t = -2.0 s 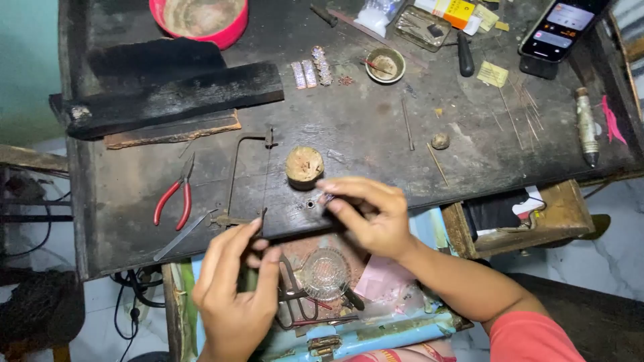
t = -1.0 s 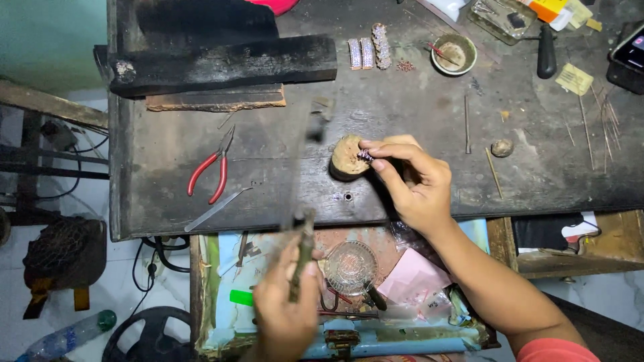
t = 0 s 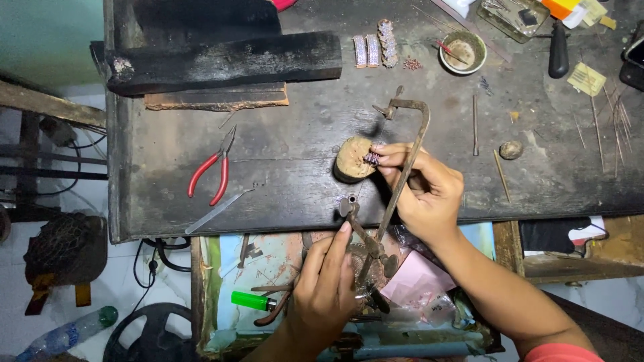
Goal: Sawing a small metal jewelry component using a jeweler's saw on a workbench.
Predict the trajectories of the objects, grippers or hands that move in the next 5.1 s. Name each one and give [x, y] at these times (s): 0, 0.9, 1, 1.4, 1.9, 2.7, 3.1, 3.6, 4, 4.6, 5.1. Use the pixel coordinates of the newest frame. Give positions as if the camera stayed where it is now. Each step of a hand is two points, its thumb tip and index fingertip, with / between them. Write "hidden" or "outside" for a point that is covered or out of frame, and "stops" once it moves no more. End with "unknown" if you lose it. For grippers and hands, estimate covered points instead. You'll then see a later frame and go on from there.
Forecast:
jeweler's saw: [404, 175] [410, 175] [413, 172] [416, 168] [418, 164] [418, 168] [415, 180] [415, 197] [422, 184] [422, 188] [427, 177]
left hand: [344, 256]/[348, 227] [345, 260]/[350, 229] [346, 260]/[351, 228] [348, 257]/[352, 228] [350, 250]/[356, 219] [353, 258]/[351, 250] [345, 267]/[349, 268] [340, 276]/[347, 247] [344, 269]/[346, 282] [346, 269]/[349, 252] [352, 260]/[355, 261]

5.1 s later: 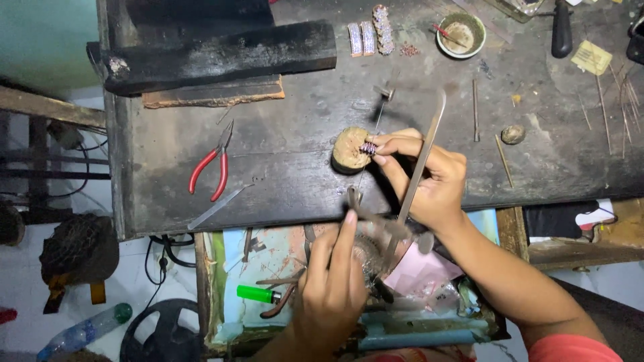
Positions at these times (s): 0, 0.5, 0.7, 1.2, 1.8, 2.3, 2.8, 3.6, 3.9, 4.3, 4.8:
jeweler's saw: [421, 165] [411, 195] [416, 173] [414, 186] [418, 176] [398, 195] [370, 180] [311, 182] [310, 181] [311, 169] [309, 176]
left hand: [347, 251]/[351, 252] [339, 272]/[341, 256] [343, 251]/[348, 261] [343, 263]/[346, 250] [343, 259]/[348, 273] [343, 274]/[342, 268] [341, 267]/[339, 234] [334, 277]/[331, 244] [331, 276]/[329, 242] [333, 267]/[335, 236] [331, 273]/[331, 241]

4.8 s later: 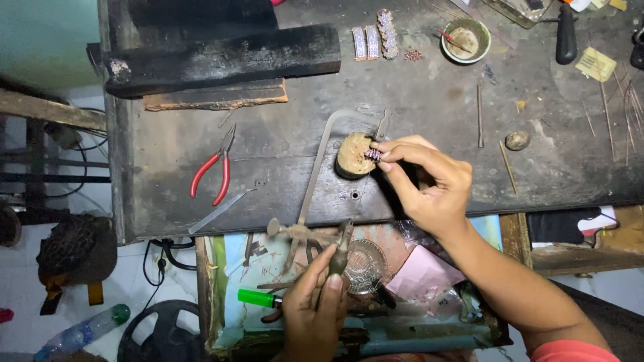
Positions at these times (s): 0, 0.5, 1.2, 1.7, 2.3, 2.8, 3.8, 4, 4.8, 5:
jeweler's saw: [313, 179] [315, 173] [305, 184] [301, 185] [430, 193] [430, 179] [418, 207] [422, 196] [422, 198] [418, 207]
left hand: [335, 278]/[334, 245] [338, 273]/[337, 240] [328, 283]/[329, 259] [325, 270]/[320, 242] [338, 269]/[349, 243] [344, 255]/[351, 227] [343, 281]/[348, 247] [346, 277]/[349, 242] [341, 276]/[348, 240] [343, 280]/[347, 247]
right hand: [382, 159]/[384, 158] [383, 159]/[386, 158] [380, 159]/[384, 159] [381, 158]/[398, 160] [381, 160]/[384, 157] stops

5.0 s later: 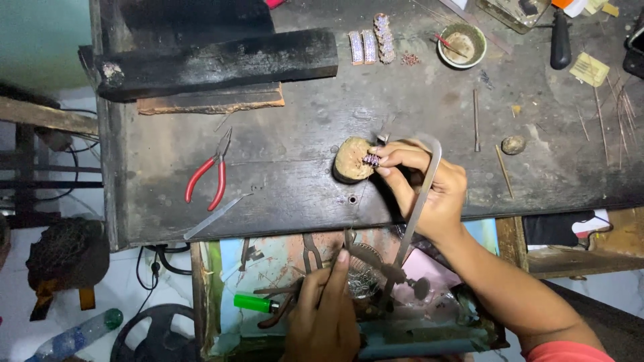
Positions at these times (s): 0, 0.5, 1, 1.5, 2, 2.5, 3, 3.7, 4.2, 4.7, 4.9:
jeweler's saw: [417, 213] [414, 217] [420, 227] [413, 208] [410, 206] [410, 203] [419, 179] [417, 168] [416, 189] [415, 196] [421, 184]
left hand: [341, 287]/[345, 253] [340, 286]/[341, 255] [342, 291]/[345, 265] [345, 277]/[344, 246] [344, 277]/[342, 245] [344, 278]/[343, 245] [352, 266]/[351, 230] [350, 258]/[351, 223] [349, 273]/[348, 238] [348, 276]/[345, 244] [351, 262]/[350, 231]

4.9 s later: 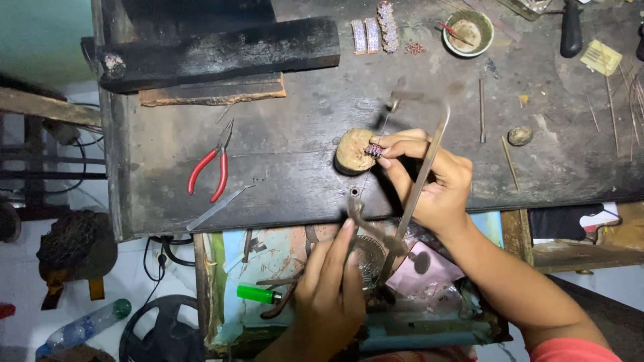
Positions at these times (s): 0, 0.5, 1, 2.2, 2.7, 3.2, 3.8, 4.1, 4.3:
jeweler's saw: [423, 177] [421, 189] [416, 203] [421, 193] [412, 203] [388, 181] [321, 175] [319, 176] [321, 166]
left hand: [351, 256]/[350, 224] [350, 269]/[348, 235] [347, 277]/[345, 245] [353, 267]/[349, 236] [347, 273]/[347, 242] [346, 268]/[343, 236] [339, 266]/[339, 236] [338, 268]/[337, 238] [341, 261]/[339, 227]

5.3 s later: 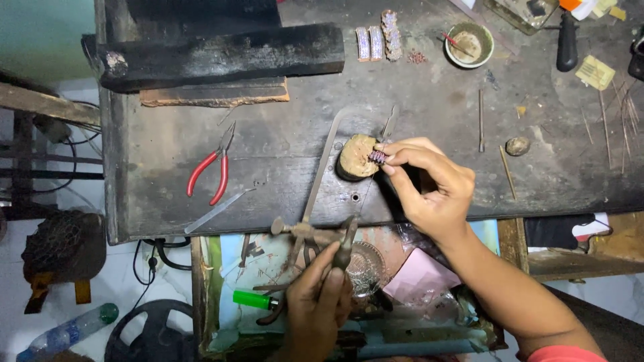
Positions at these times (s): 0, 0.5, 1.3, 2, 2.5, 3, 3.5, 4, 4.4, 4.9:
jeweler's saw: [319, 175] [320, 173] [318, 179] [301, 184] [308, 183] [305, 179] [307, 181] [313, 183] [423, 199] [414, 189]
small studded metal jewelry piece: [377, 157] [378, 157] [377, 156] [400, 157] [415, 192] [417, 193] [404, 160] [378, 157] stops
left hand: [336, 273]/[338, 240] [336, 270]/[335, 236] [336, 272]/[334, 239] [322, 270]/[320, 242] [326, 266]/[325, 237] [327, 266]/[322, 236] [328, 265]/[324, 236] [328, 269]/[324, 241] [350, 272]/[350, 244] [348, 261]/[348, 231]
right hand: [386, 161]/[391, 161] [388, 161]/[391, 161] [386, 162]/[391, 160] [398, 168]/[418, 165] [404, 201]/[445, 192] [402, 204]/[448, 194] [412, 162]/[410, 158] [387, 161]/[387, 157] [386, 162]/[387, 158] [388, 165]/[389, 165]

